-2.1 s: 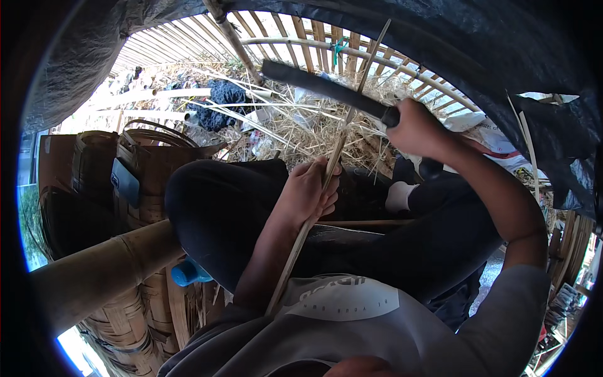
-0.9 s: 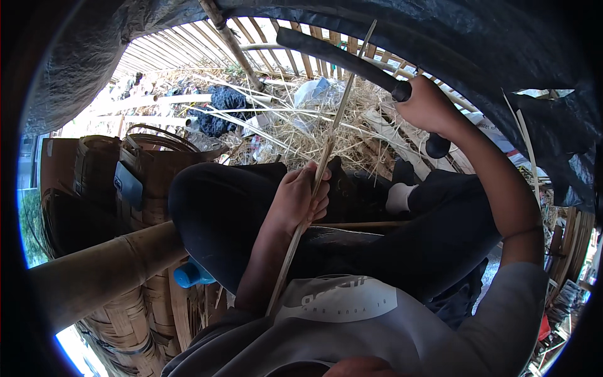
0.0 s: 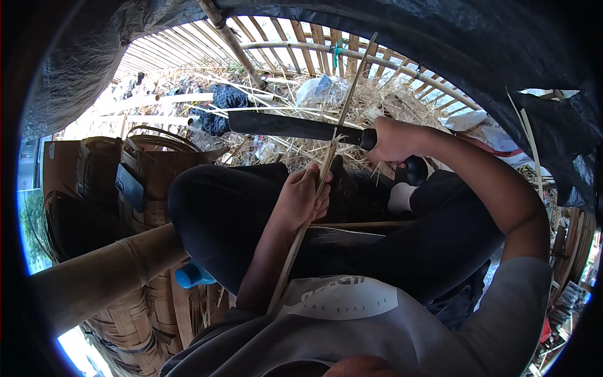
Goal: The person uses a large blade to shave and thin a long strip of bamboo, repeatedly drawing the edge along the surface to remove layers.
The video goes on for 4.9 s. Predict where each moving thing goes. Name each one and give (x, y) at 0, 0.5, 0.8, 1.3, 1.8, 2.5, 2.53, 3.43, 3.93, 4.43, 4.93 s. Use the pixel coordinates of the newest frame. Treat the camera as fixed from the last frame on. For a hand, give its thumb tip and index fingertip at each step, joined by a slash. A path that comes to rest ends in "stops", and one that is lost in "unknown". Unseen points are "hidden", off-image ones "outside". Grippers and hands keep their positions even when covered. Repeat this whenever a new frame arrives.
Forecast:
dark machete with black handle: (323, 131) (339, 120) (361, 90) (333, 133) (333, 135) (326, 121) (323, 130) (324, 124) (338, 128) (343, 129) (331, 132)
right hand: (373, 161)/(382, 156) (397, 148)/(395, 144) (405, 127)/(407, 124) (387, 161)/(387, 154) (384, 174)/(391, 168) (373, 165)/(378, 156) (374, 167)/(379, 159) (369, 162)/(382, 155) (371, 134)/(400, 150) (378, 136)/(387, 148) (340, 151)/(378, 158)

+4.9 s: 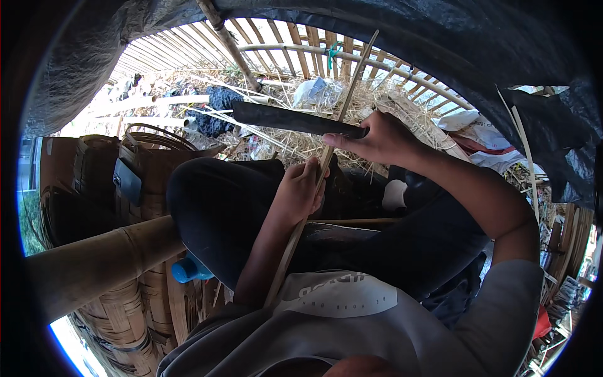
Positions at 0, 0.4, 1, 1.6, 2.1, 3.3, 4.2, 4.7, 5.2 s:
dark machete with black handle: (325, 126) (310, 123) (322, 117) (314, 108) (310, 102) (374, 111) (363, 103) stops
long thin bamboo strip: (324, 166) (320, 164) (319, 162) (325, 160) (319, 164) (374, 107) (351, 170) stops
dark blue smartphone: (127, 182) (127, 182) (127, 182) (127, 182) (127, 182) (124, 167) (235, 98) (226, 105) (232, 98)
left hand: (313, 154)/(327, 176) (307, 154)/(323, 178) (305, 157)/(322, 178) (337, 160)/(349, 141) (341, 165)/(345, 136) (363, 185)/(365, 162) (367, 199)/(373, 171) stops
right hand: (334, 144)/(371, 151) (327, 134)/(366, 148) (334, 117)/(358, 153) (341, 106)/(348, 131) (330, 108)/(345, 92) (120, 186)/(130, 161) (260, 59)/(217, 96) (249, 65)/(207, 104) (256, 61)/(215, 94)

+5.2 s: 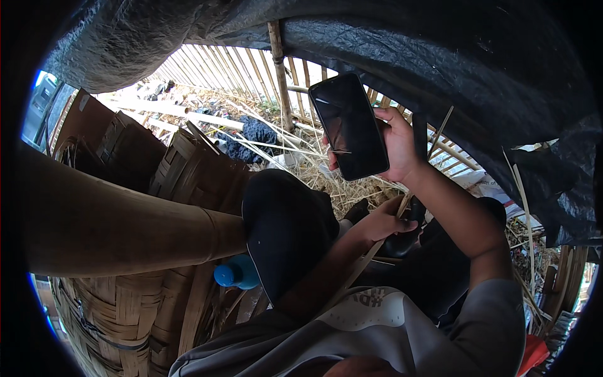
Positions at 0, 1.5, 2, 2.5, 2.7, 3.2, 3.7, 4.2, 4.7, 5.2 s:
dark machete with black handle: (420, 156) (419, 158) (411, 163) (392, 165) (395, 156) (394, 140) (375, 163) (374, 162) (381, 152) (385, 158)
long thin bamboo strip: (403, 205) (414, 190) (393, 199) (372, 192) (377, 186) (380, 182) (381, 186) (382, 185) stops
dark blue smartphone: (349, 126) (172, 166) (179, 159) stops
left hand: (416, 225)/(421, 204) (410, 231)/(412, 205) (407, 221)/(413, 201) (385, 191)/(388, 187) (379, 177)/(389, 181) (373, 178)/(389, 184) (375, 183)/(388, 191) (376, 184)/(389, 193) (377, 182)/(390, 191) (381, 183)/(392, 192)
right hand: (376, 107)/(329, 119) (179, 182)/(174, 157) (372, 80)/(382, 67) (389, 187)/(392, 192) (399, 174)/(401, 176) (405, 154)/(408, 166) (398, 176)/(401, 185) (389, 168)/(410, 185) (394, 158)/(410, 187) (404, 151)/(421, 175)

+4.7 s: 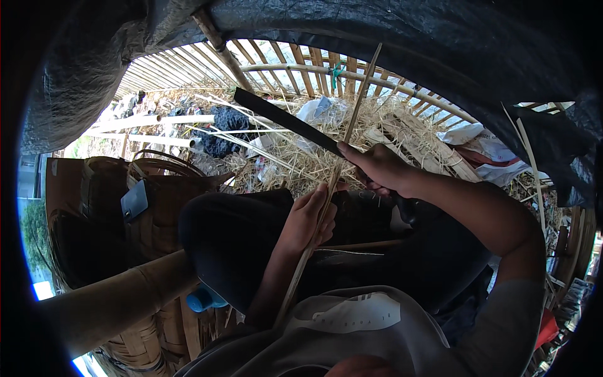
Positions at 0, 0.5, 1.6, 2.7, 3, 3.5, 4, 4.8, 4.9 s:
dark machete with black handle: (325, 142) (330, 149) (324, 155) (341, 153) (333, 151) (320, 134) (382, 52) (407, 51) (405, 59)
long thin bamboo strip: (333, 184) (338, 183) (340, 192) (350, 195) (347, 192) (327, 188) (329, 202) (340, 209) (347, 210)
left hand: (322, 184)/(346, 189) (328, 185)/(348, 189) (332, 191)/(349, 196) (350, 187)/(352, 208) (345, 190)/(345, 215) (322, 182)/(330, 204) (321, 200)/(327, 227) (330, 210)/(334, 235) (340, 210)/(342, 235)
right hand: (343, 147)/(372, 180) (353, 137)/(387, 161) (340, 163)/(370, 182) (392, 161)/(396, 153) (390, 170)/(394, 163) (376, 145)/(379, 139) (405, 84)/(411, 79) (431, 88)/(438, 79) (438, 88)/(443, 79)

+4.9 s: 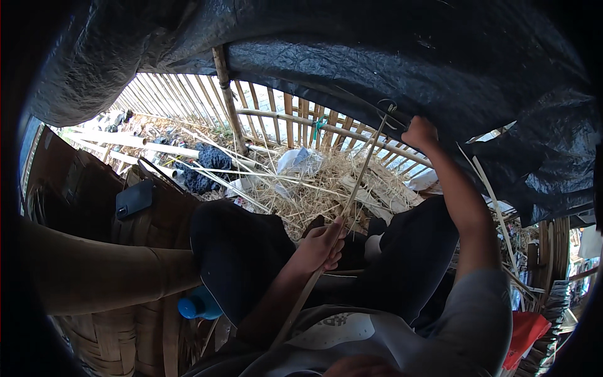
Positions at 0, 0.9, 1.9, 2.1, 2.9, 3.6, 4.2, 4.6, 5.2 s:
dark machete with black handle: (382, 113) (389, 119) (414, 130) (411, 129) (354, 129) (355, 109) (343, 120) (341, 128) (323, 150)
long thin bamboo strip: (343, 217) (341, 208) (327, 206) (314, 199) (325, 189) (328, 192) (320, 200) (325, 195) (324, 200)
left hand: (337, 217)/(339, 238) (333, 212)/(338, 233) (324, 201)/(335, 215) (310, 199)/(321, 212) (323, 182)/(332, 190) (325, 200)/(333, 210) (320, 205)/(327, 216) (324, 201)/(333, 212) (322, 203)/(332, 213)
right hand: (405, 135)/(410, 129) (411, 136)/(412, 130) (429, 159)/(431, 155) (428, 158)/(433, 153) (380, 171)/(384, 164) (372, 114)/(379, 135) (358, 128)/(375, 146) (360, 129)/(375, 146) (347, 151)/(364, 167)

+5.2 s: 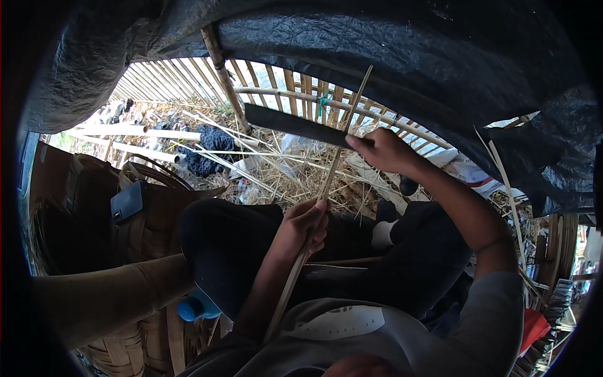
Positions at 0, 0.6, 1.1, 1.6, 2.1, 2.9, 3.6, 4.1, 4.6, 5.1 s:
dark machete with black handle: (325, 134) (347, 109) (351, 112) (359, 105) (347, 114) (323, 147) (348, 110) (348, 108) (358, 97) (353, 102)
left hand: (321, 200)/(333, 209) (326, 207)/(334, 218) (331, 211)/(337, 220) (333, 211)/(337, 222) (328, 205)/(334, 216) (324, 203)/(334, 211) (323, 209)/(331, 216) (326, 203)/(337, 210) (327, 202)/(338, 210) (322, 202)/(335, 210)
right hand: (352, 136)/(372, 153) (363, 119)/(378, 138) (369, 124)/(386, 148) (374, 110)/(390, 128) (369, 122)/(380, 134) (352, 150)/(372, 169) (364, 125)/(380, 148) (368, 119)/(383, 142) (369, 103)/(388, 132) (367, 108)/(385, 136)

